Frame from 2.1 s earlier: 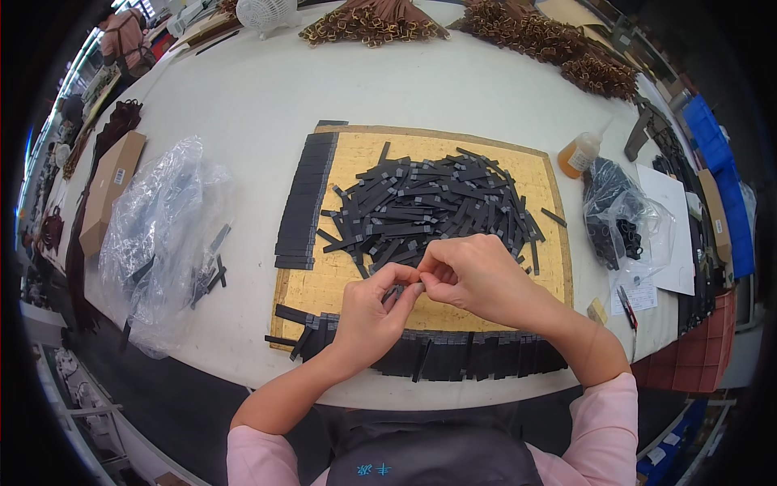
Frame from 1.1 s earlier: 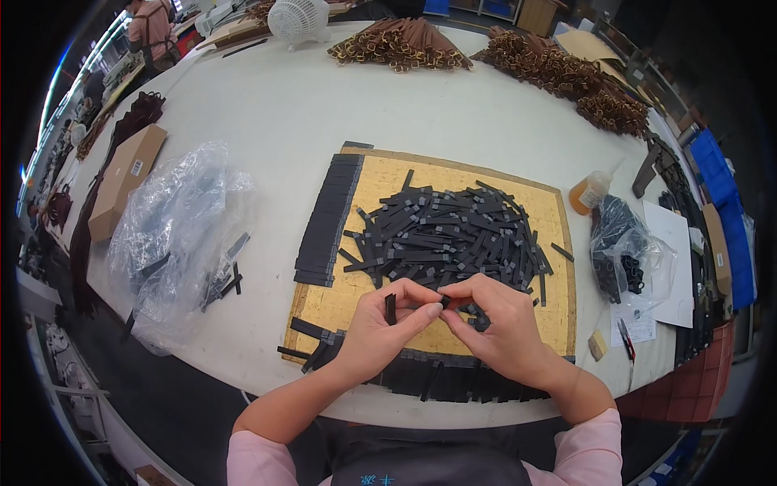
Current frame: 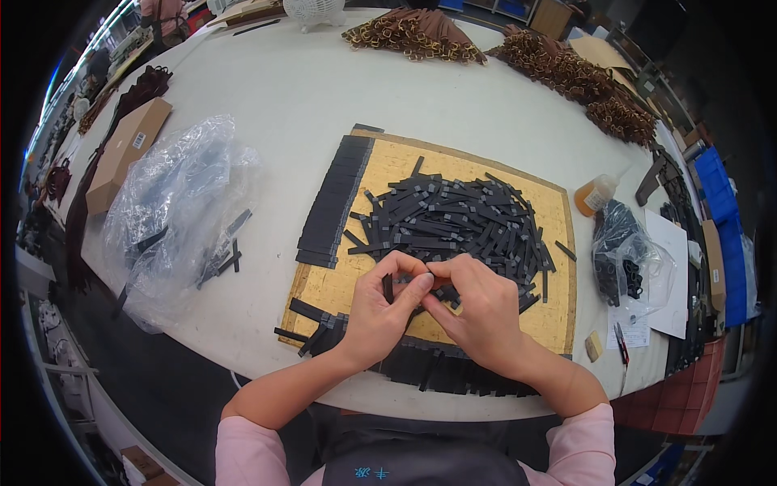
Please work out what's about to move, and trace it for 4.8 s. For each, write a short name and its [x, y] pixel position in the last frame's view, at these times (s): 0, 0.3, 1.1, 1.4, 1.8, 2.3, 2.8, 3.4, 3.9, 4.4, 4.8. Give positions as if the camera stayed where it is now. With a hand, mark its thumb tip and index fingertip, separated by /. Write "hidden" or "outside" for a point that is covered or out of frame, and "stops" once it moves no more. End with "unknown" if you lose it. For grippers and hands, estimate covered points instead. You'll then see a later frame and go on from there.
black strip loop: [433, 277] [426, 272] [437, 274] [431, 277] [434, 270] [425, 271] [462, 274] [546, 306] stops
short black strip: [387, 288] [385, 275] [388, 284] [387, 279] [386, 279] [384, 279] [398, 306] [415, 300] [465, 298] [456, 300] [451, 313]
short black strip: hidden hidden hidden hidden hidden hidden hidden hidden hidden [413, 326] [413, 305]
left hand: [429, 278]/[429, 277] [418, 266]/[421, 271] [434, 280]/[433, 276] [424, 281]/[424, 278] [426, 279]/[429, 272] [423, 268]/[422, 269] [431, 291]/[440, 267] [425, 278]/[453, 290] [472, 291]/[496, 268] [410, 259]/[435, 260] [441, 300]/[437, 303]
right hand: [427, 292]/[437, 275] [424, 283]/[434, 269] [439, 286]/[446, 271] [432, 289]/[439, 274] [434, 284]/[442, 266] [420, 282]/[431, 270] [466, 284]/[454, 271] [554, 312]/[559, 299] [467, 313]/[481, 302] [474, 306]/[463, 322] [470, 313]/[467, 317]

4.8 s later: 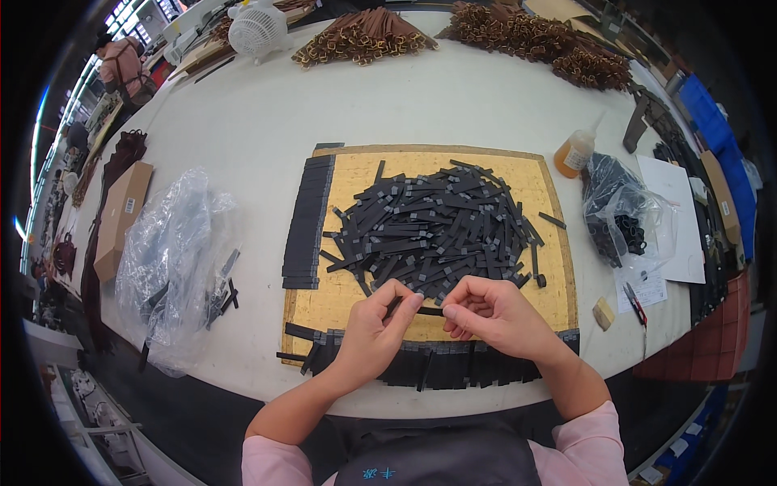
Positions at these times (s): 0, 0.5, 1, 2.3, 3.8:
short black strip: [430, 311] hidden hidden [448, 315] [443, 324]
short black strip: [391, 310] [377, 321] hidden [392, 321] [400, 323]
left hand: [418, 300]/[416, 303] [418, 331]/[426, 320] [416, 349]/[427, 344] [432, 327]/[433, 313] [438, 326]/[438, 326]
right hand: [447, 308]/[447, 312] [443, 310]/[436, 311] [442, 340]/[426, 342] [455, 327]/[442, 308] [453, 332]/[450, 325]

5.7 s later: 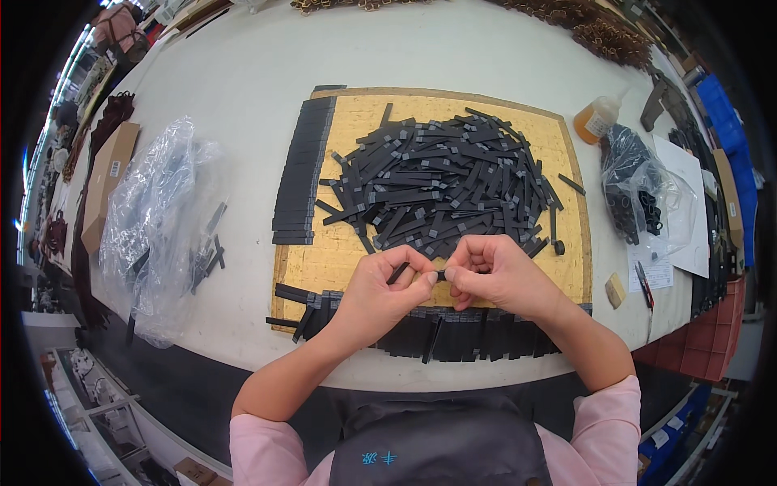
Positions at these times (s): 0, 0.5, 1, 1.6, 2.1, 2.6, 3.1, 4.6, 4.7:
short black strip: [441, 276] [440, 276] [443, 273] [452, 284] [455, 289] [458, 291] [459, 293] [458, 292] [454, 287]
short black strip: [397, 272] [397, 273] [394, 285] [409, 301] [408, 305] hidden hidden hidden hidden
left hand: [435, 277]/[430, 281] [434, 278]/[429, 280] [432, 283]/[429, 273] [441, 298]/[440, 279] [436, 298]/[442, 283] [429, 304]/[447, 286] [430, 301]/[446, 287] [443, 300]/[456, 280] [443, 299]/[456, 275]
right hand: [446, 275]/[452, 280] [444, 275]/[450, 279] [449, 280]/[454, 274] [455, 294]/[463, 280] [462, 300]/[460, 282] [467, 297]/[464, 285] [467, 300]/[468, 289] [464, 283]/[474, 289] [458, 281]/[465, 287]

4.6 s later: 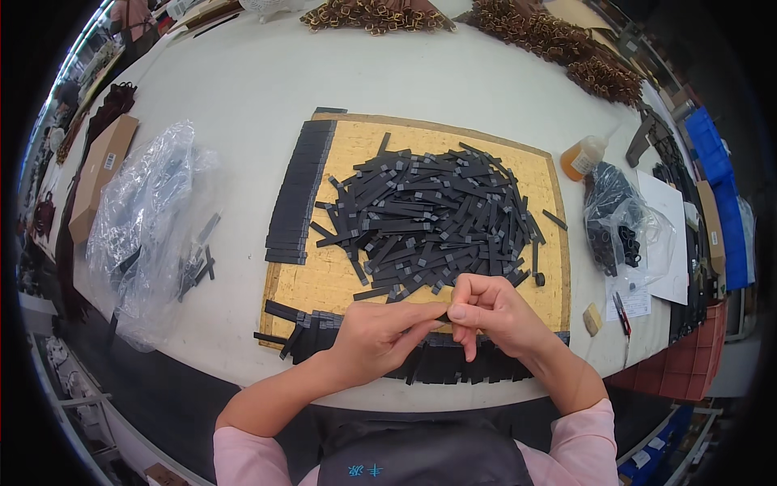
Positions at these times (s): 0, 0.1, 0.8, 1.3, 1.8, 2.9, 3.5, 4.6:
short black strip: [444, 317] [441, 313] [441, 311] [442, 315] [440, 316] [441, 310] [431, 307] [432, 307]
left hand: [430, 325]/[443, 306] [430, 323]/[443, 301] [430, 319]/[437, 300] [431, 323]/[444, 305] [429, 321]/[440, 305] [429, 317]/[436, 302] [423, 315]/[426, 305] [422, 315]/[427, 305]
right hand: [450, 310]/[459, 316] [445, 307]/[451, 313] [452, 303]/[438, 305] [444, 318]/[443, 315] [437, 310]/[434, 311] [443, 308]/[439, 308] [434, 307]/[438, 306] [430, 308]/[433, 309]

